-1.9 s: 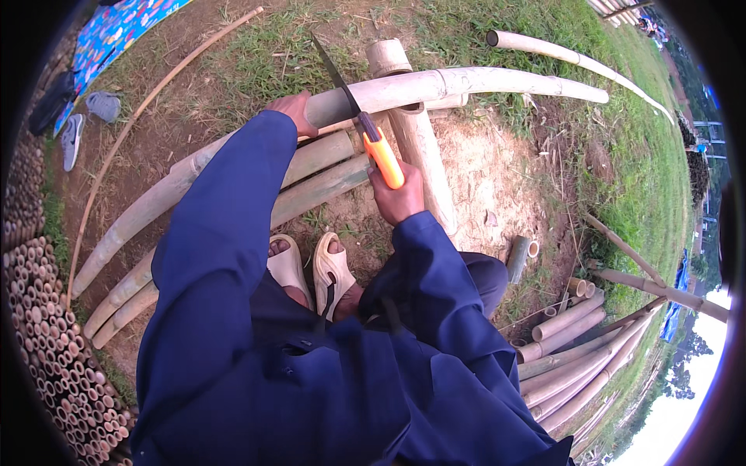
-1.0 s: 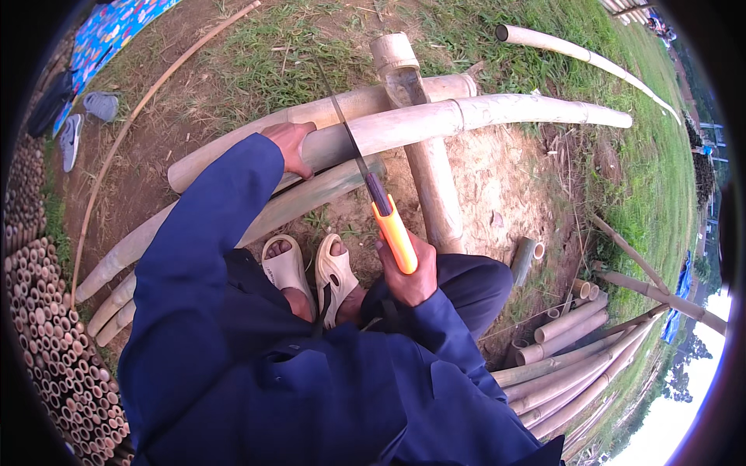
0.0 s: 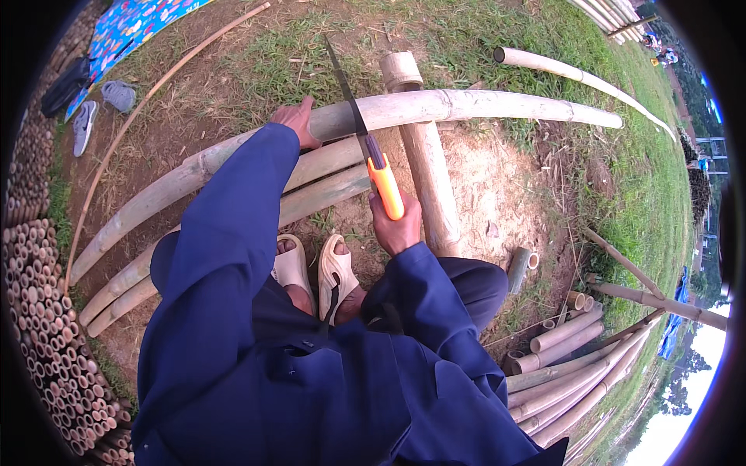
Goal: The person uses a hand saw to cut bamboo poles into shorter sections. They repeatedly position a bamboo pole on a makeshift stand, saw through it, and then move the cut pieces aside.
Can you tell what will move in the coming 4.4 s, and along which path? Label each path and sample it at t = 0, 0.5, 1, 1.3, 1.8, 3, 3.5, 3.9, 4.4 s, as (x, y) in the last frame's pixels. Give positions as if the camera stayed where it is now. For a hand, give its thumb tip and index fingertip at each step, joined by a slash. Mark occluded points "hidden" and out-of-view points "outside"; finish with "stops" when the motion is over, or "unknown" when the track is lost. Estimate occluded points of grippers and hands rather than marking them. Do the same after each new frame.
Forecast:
hand saw with orange handle: (366, 142) (363, 117) (372, 143) (379, 171) (368, 129) (359, 112) (358, 153) (374, 202) (364, 171)
long bamboo pole: (192, 175) (207, 162) (205, 160) (201, 163) (209, 162) (201, 167) (182, 194) (183, 199) (188, 205)
shorter pale bamboo section: (490, 105) (475, 92) (475, 92) (469, 87) (469, 91) (479, 92) (488, 112) (486, 112) (487, 133)
left hand: (318, 145)/(312, 108) (307, 140)/(308, 103) (308, 140)/(309, 108) (303, 144)/(305, 110) (310, 147)/(309, 113) (310, 144)/(303, 115) (302, 159)/(297, 128) (298, 165)/(296, 134) (305, 170)/(303, 138)
right hand: (372, 196)/(378, 196) (365, 167)/(374, 169) (374, 204)/(378, 199) (381, 231)/(388, 216) (371, 183)/(375, 180) (358, 163)/(367, 166) (363, 212)/(372, 205) (379, 262)/(384, 252) (364, 222)/(371, 217)

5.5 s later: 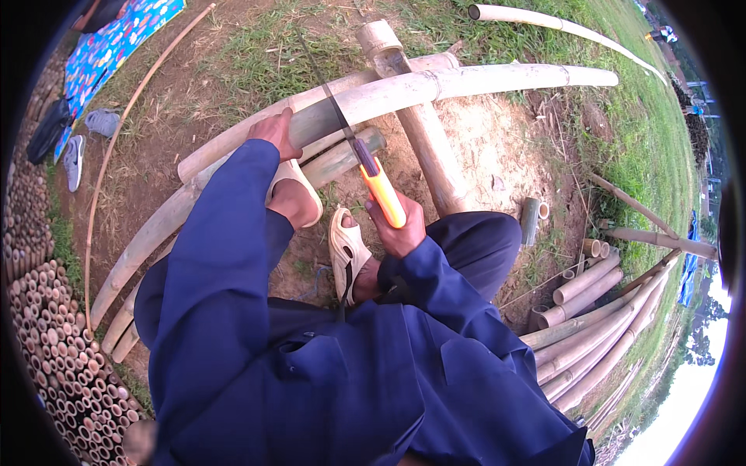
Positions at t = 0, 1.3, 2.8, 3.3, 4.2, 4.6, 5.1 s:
hand saw with orange handle: (357, 146) (358, 146) (531, 186) (569, 227) (516, 224) (526, 226) (529, 252)
long bamboo pole: (177, 210) (175, 208) (160, 202) (168, 205) (131, 274) stops
shorter pale bamboo section: (478, 79) (469, 90) (474, 93) (474, 93) (474, 93) (474, 89) (490, 101)
left hand: (295, 151)/(287, 118) (295, 151)/(288, 113) (282, 132)/(275, 98) (301, 127)/(283, 105) (313, 59)/(313, 52) (361, 102)/(342, 77) (377, 153)/(360, 114)
right hand: (375, 208)/(378, 204) (365, 206)/(367, 199) (513, 257)/(517, 247) (539, 270)/(543, 266) (485, 247)/(494, 243) (502, 250)/(509, 242) (513, 218)/(532, 212)

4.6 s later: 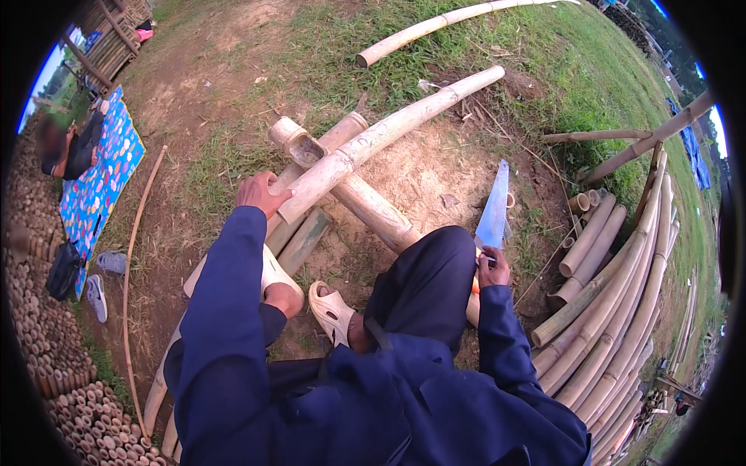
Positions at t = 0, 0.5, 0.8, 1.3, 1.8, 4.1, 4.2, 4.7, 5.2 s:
hand saw with orange handle: (492, 224) (499, 245) stops
shorter pale bamboo section: (388, 129) (406, 131) (440, 167) (516, 237) (501, 274) (521, 310) stops
left hand: (291, 192)/(272, 178) (322, 226)/(299, 200) (408, 253)/(385, 241) (495, 284)/(473, 262) (507, 300)/(492, 302) (166, 319)/(161, 300) (176, 355)/(164, 331) (273, 404)/(212, 395) (238, 331)/(216, 300)
right hand: (480, 257)/(484, 246) (456, 225)/(477, 210) (472, 161)/(466, 179) (508, 283)/(527, 273) (466, 385)/(488, 360) (456, 331)/(460, 314) (459, 331)/(461, 321) (451, 324)/(477, 281) (377, 257)/(381, 219)

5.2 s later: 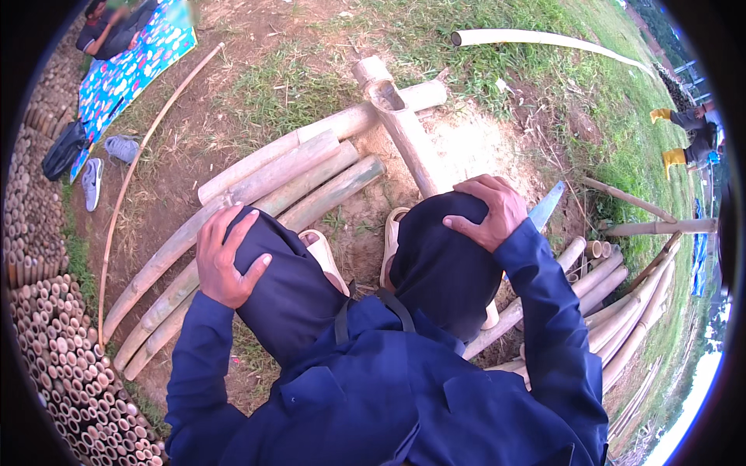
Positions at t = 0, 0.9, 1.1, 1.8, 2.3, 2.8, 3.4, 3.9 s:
left hand: (269, 259)/(254, 217) (273, 246)/(264, 240) (289, 285)/(270, 283) (195, 241)/(191, 240) (177, 64)/(170, 75) outside/(211, 9) outside outside
right hand: (450, 226)/(463, 192) (397, 234)/(409, 215) (414, 288)/(421, 236) (430, 92)/(447, 120) (340, 24)/(355, 54) outside outside outside

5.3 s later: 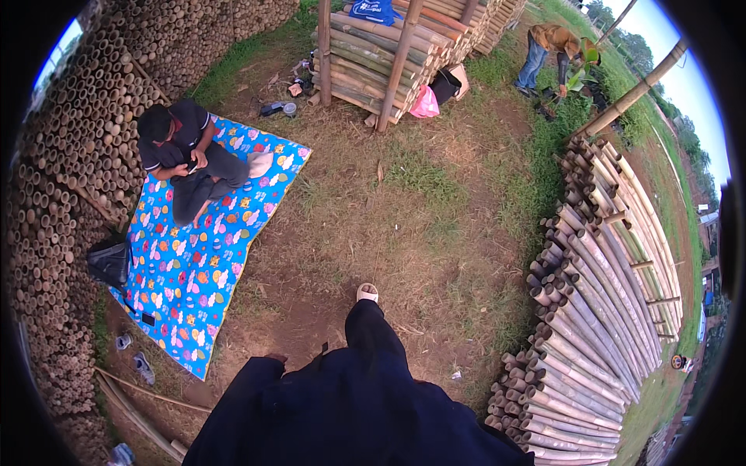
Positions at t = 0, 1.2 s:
left hand: (282, 370)/(282, 365) (319, 188)/(318, 193)
right hand: (410, 373)/(407, 379) (372, 157)/(352, 156)

